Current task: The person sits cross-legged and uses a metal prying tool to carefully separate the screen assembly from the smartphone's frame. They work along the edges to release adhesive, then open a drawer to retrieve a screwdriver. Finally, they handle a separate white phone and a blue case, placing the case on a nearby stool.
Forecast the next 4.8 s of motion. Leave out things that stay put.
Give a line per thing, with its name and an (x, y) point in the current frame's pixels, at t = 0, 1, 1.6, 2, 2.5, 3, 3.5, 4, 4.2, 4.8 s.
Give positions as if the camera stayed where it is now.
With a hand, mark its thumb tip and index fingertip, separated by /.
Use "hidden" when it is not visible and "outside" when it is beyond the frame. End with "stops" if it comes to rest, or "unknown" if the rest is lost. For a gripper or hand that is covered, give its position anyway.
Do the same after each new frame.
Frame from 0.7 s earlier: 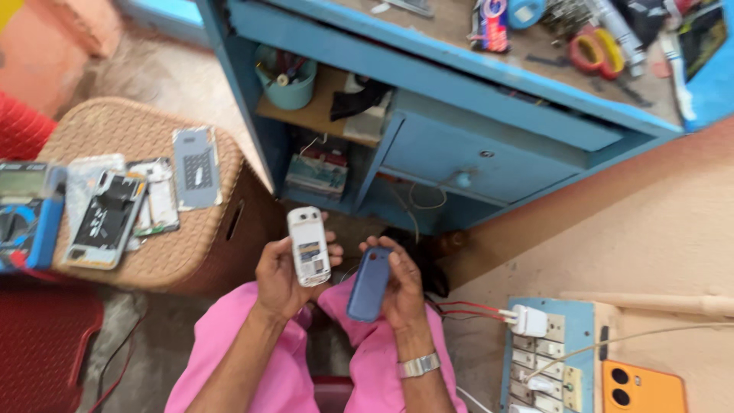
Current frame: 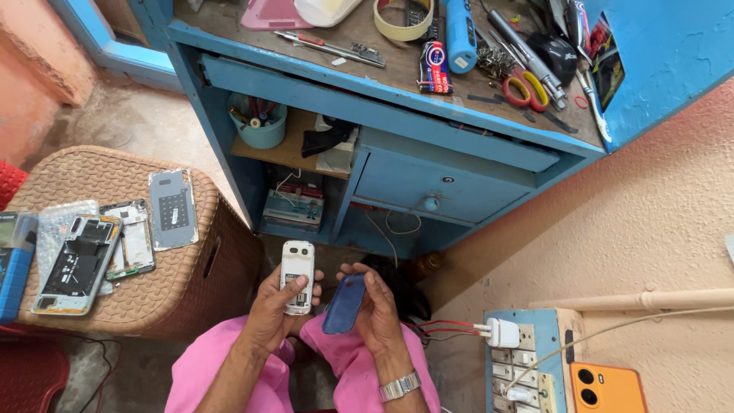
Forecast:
white keypad phone with open back: (297, 278) (305, 285) (298, 284) (292, 273) (249, 279) (269, 285) (304, 280) (320, 288) (322, 288) (321, 281)
blue phone back cover: (345, 303) (349, 306) (358, 302) (355, 326) (336, 352) (310, 354) (326, 355) (342, 344) (347, 341) (345, 347)
left hand: (302, 277)/(309, 261) (305, 272)/(322, 268) (291, 267)/(315, 275) (280, 263)/(310, 266) (245, 261)/(276, 243) (259, 265)/(295, 241) (297, 266)/(316, 257) (329, 293)/(331, 281) (332, 293)/(331, 283) (323, 285)/(323, 279)
right hand: (370, 275)/(356, 265) (359, 276)/(350, 271) (367, 280)/(365, 267) (349, 293)/(341, 289) (333, 306)/(321, 313) (296, 312)/(298, 304) (327, 293)/(323, 297) (341, 287)/(334, 287) (344, 288)/(338, 288) (335, 291)/(333, 285)

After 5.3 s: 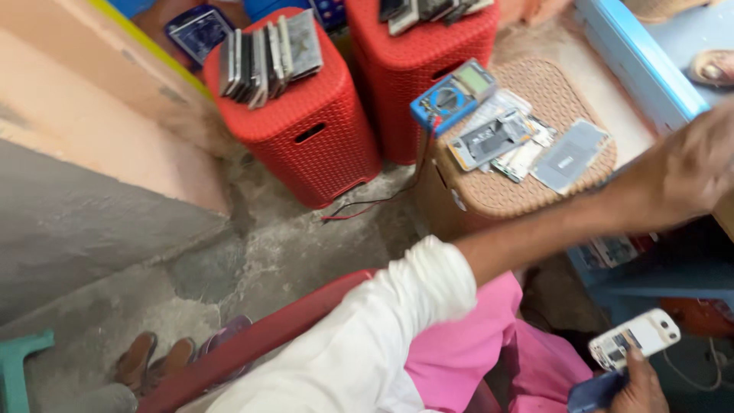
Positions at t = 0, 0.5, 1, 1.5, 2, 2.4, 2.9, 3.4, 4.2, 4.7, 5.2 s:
white keypad phone with open back: (634, 340) (669, 379) (682, 384) (590, 346) (578, 317) (561, 299) (546, 292) (523, 291) (513, 291) (515, 300) (504, 297)
blue phone back cover: (596, 391) outside outside outside outside outside outside outside outside outside outside
left hand: outside/(733, 121) (340, 98)/(333, 101) (283, 118)/(280, 119) (527, 299)/(541, 286) (577, 295)/(603, 311) (565, 271)/(598, 296) (552, 275)/(572, 293) (534, 270)/(565, 273) (530, 273)/(554, 276) (534, 283)/(556, 283) (522, 287)/(536, 283)
right hand: (642, 351)/(627, 343) (666, 360)/(653, 357) (678, 377)/(668, 368) (601, 365)/(590, 359) (638, 403)/(605, 378) (602, 400)/(568, 383) outside outside outside outside outside

